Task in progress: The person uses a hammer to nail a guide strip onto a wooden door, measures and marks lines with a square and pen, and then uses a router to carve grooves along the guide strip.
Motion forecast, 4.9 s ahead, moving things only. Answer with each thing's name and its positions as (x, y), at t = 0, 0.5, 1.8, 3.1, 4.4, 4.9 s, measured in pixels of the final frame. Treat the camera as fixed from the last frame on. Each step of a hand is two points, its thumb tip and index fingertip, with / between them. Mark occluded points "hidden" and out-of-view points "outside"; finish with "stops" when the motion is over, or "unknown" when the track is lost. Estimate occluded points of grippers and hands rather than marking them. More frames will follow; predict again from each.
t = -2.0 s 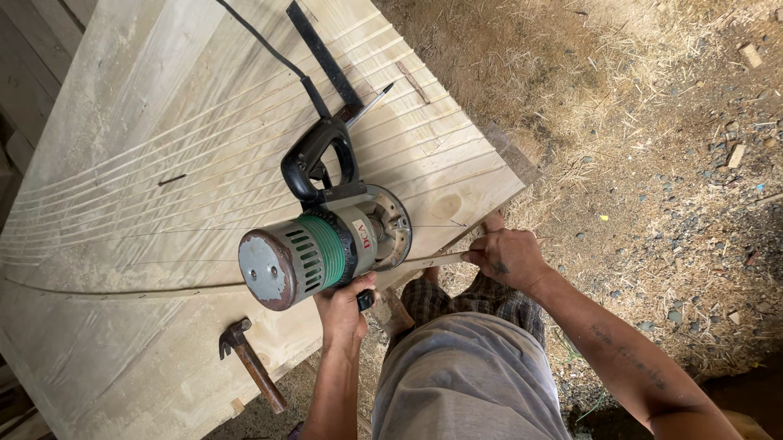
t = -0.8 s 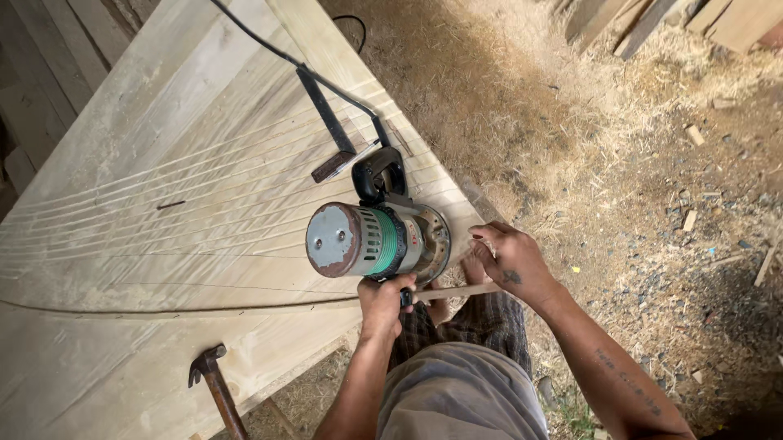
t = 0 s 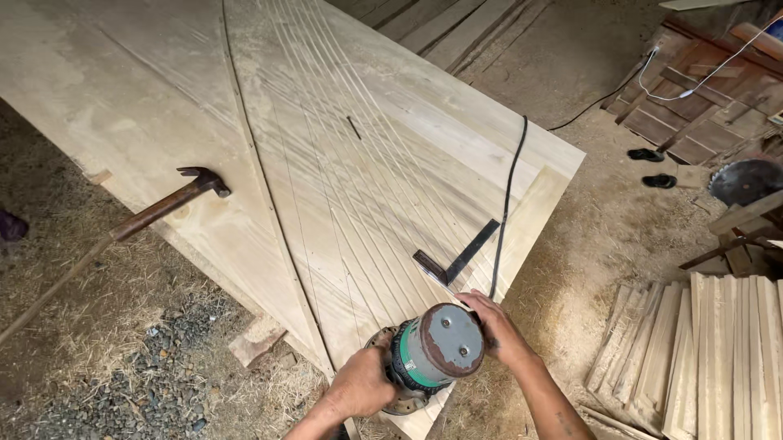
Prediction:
green and grey electric router: (425, 353) (456, 361) (496, 327) (472, 388) (481, 392) (485, 393)
long thin wooden guide strip: (263, 189) (263, 189) (263, 189) (351, 303) (357, 293) (358, 288)
left hand: (397, 392)/(386, 333) (431, 411)/(424, 371) (544, 256)/(530, 280) (504, 314)/(500, 330) (501, 312)/(497, 328) (502, 311)/(498, 324)
right hand: (473, 333)/(454, 294) (502, 365)/(483, 348) (576, 244)/(529, 262) (341, 286)/(334, 288) (350, 290)/(343, 290) (353, 289)/(347, 289)

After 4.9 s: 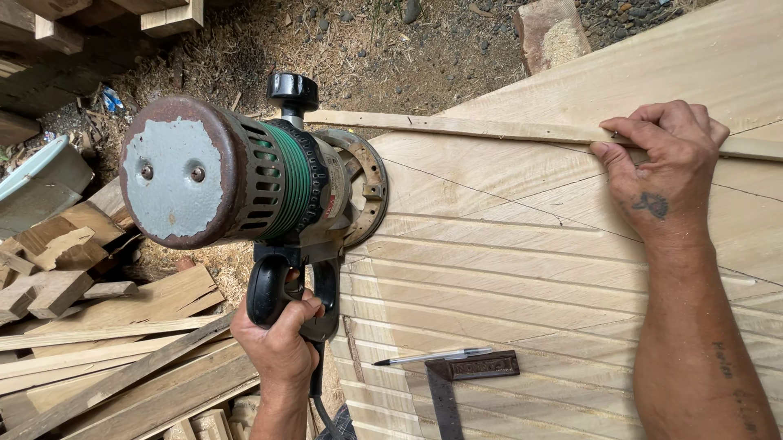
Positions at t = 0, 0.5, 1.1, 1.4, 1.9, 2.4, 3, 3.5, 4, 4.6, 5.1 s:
green and grey electric router: (263, 183) (262, 185) (272, 192) (279, 185) (262, 202) stops
long thin wooden guide strip: (563, 133) (563, 136) (566, 148) (568, 145) (566, 123) (561, 131) (562, 145) (578, 143) (579, 143) (619, 163) (607, 164)
left hand: (306, 303)/(300, 281) (310, 302)/(301, 277) (315, 299)/(307, 277) (262, 309)/(259, 272) (258, 109)/(247, 81) (278, 114)/(283, 108) (280, 119)/(283, 112) (252, 128)/(266, 118) (273, 146)/(264, 135) (241, 356)/(243, 343) unknown
right hand: (595, 150)/(607, 136) (588, 156)/(607, 141) (579, 166)/(602, 142) (724, 126)/(730, 109) (702, 145)/(728, 127) (680, 142)/(698, 124) (653, 133)/(688, 104) (386, 128)/(382, 129) (382, 132)/(384, 144) (437, 158)/(444, 121) outside

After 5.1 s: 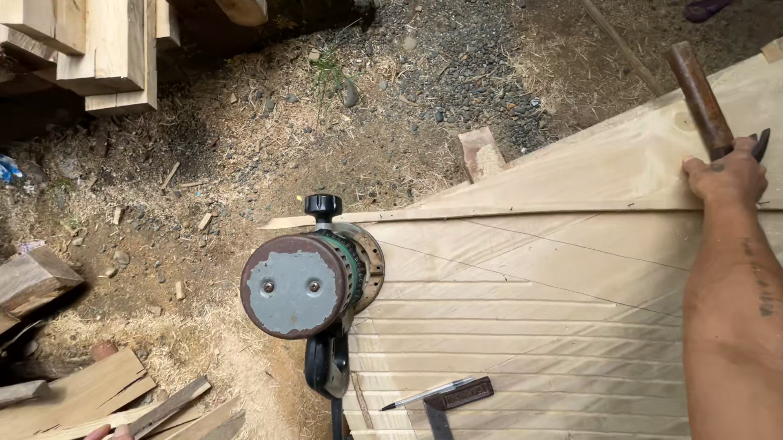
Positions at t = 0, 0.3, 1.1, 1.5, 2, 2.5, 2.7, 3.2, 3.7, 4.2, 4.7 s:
claw hammer with wooden handle: (710, 112) (739, 162) (293, 32) (384, 111) (391, 138) (321, 104) (300, 79) outside outside (308, 389) (358, 376)
long thin wooden guide strip: (526, 209) (526, 209) (526, 218) (557, 208) (540, 196) (534, 190) (535, 180) (499, 151) (132, 367) (441, 287) (423, 244)
right hand: (684, 156)/(717, 148) (737, 138)/(742, 138) (392, 214)/(402, 192) (405, 204)/(411, 192) (405, 198)/(412, 185) (405, 208)/(414, 200) (403, 208)/(412, 200) (404, 202)/(420, 182) (413, 293)/(427, 283) (415, 230)/(413, 225) (378, 202)/(373, 199)

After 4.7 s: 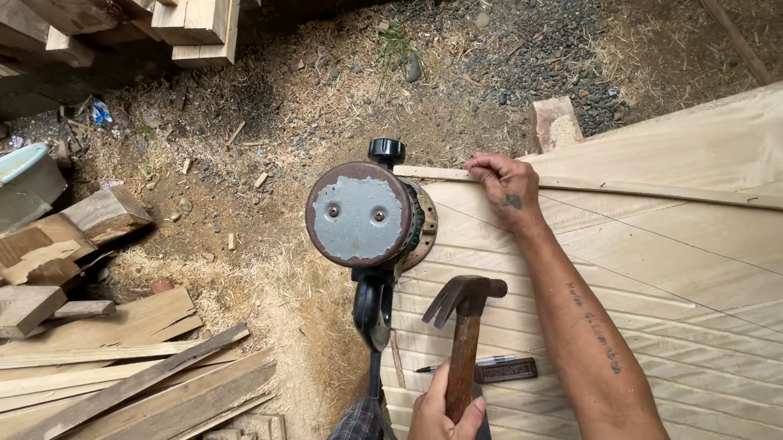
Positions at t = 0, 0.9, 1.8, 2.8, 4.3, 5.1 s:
green and grey electric router: (371, 220) (371, 220) (323, 231) (324, 215) (497, 219) (487, 218)
claw hammer with wooden handle: (465, 345) (456, 232) (583, 377) stops
long thin wooden guide strip: (581, 185) (589, 192) (587, 169) (584, 172) (747, 193) (699, 192)
left hand: (482, 395)/(464, 348) (458, 295)/(437, 241) (380, 327)/(331, 304) (368, 302)/(353, 286) (537, 316)/(513, 294) (540, 317)/(513, 295)
right hand: (470, 168)/(465, 165) (462, 182)/(459, 183) (587, 197)/(596, 187) (577, 194)/(586, 186) (574, 189)/(575, 186) (564, 190)/(565, 187)

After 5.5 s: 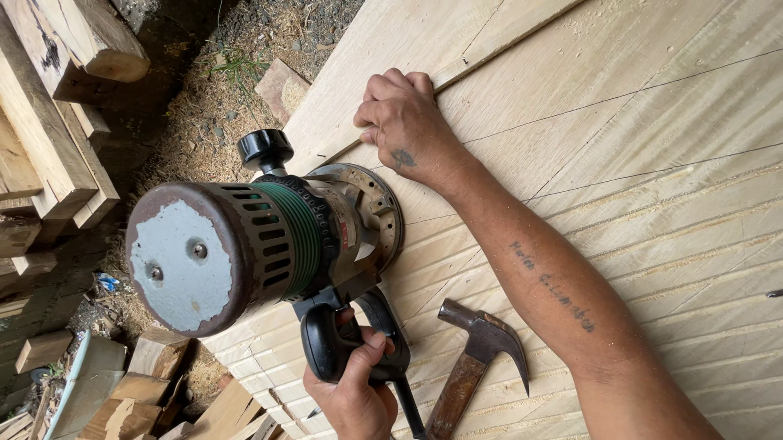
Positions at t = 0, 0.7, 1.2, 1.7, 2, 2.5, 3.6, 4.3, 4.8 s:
green and grey electric router: (275, 248) (116, 332) (86, 341) (82, 347) (83, 351) (83, 352) (44, 366) stops
claw hammer with wooden handle: (467, 373) (467, 373) (467, 373) (467, 373) (467, 373) (467, 373) (467, 373) (515, 329) (205, 337)
long thin wooden guide strip: (477, 54) (337, 107) (353, 108) (349, 117) (351, 118) (350, 119) (353, 133) (375, 88) (362, 89)
left hand: (380, 340)/(354, 312) (230, 408)/(218, 381) (218, 411)/(204, 388) (219, 414)/(206, 390) (221, 415)/(208, 391) (227, 415)/(214, 390) outside (485, 371)/(489, 342) (241, 377)/(214, 333)
right hand: (363, 136)/(361, 134) (404, 71)/(403, 60) (418, 61)/(418, 54) (415, 72)/(415, 63) (414, 72)/(417, 64) (413, 77)/(413, 68) (413, 104)/(418, 84) (421, 75)/(429, 62) (408, 70)/(413, 58)

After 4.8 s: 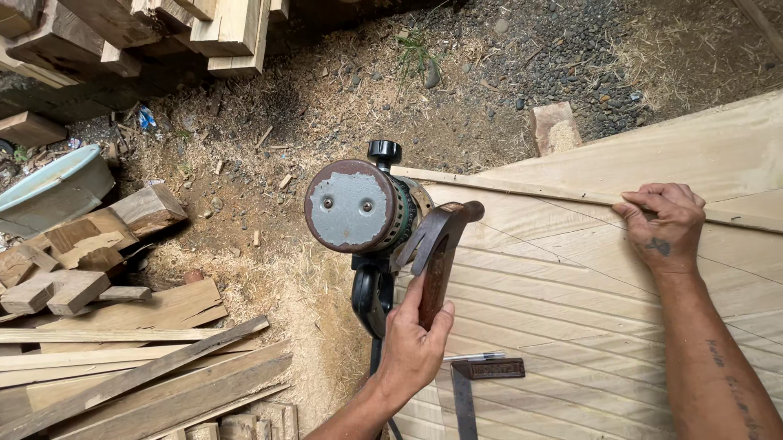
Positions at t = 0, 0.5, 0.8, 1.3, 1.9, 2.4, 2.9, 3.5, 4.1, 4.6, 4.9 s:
green and grey electric router: (367, 211) (367, 211) (367, 211) (367, 211) (373, 211) (524, 228) (570, 231) (573, 231) (584, 235) (567, 242) (567, 242)
claw hammer with wooden handle: (437, 266) (437, 205) (442, 208) (535, 359) outside outside outside outside outside outside outside
long thin wooden guide strip: (575, 196) (569, 202) (573, 196) (580, 198) (581, 207) (578, 209) (670, 224) (654, 222) (665, 226) (696, 226) (605, 211)
left hand: (447, 308)/(432, 268) (443, 243)/(430, 185) (445, 244)/(435, 188) (530, 417)/(507, 350) (388, 283)/(371, 270) (495, 348)/(482, 318) (528, 350)/(505, 317) (535, 347)/(511, 316) (548, 347)/(520, 312) outside outside
right hand: (617, 207)/(626, 204) (602, 210)/(614, 208) (606, 208)/(617, 206) (605, 210)/(617, 206) (605, 214)/(618, 207) (592, 216)/(602, 208) (571, 213)/(576, 207) (563, 211)/(568, 206) (567, 211)/(575, 208) (595, 211)/(602, 210) (612, 219)/(616, 212)

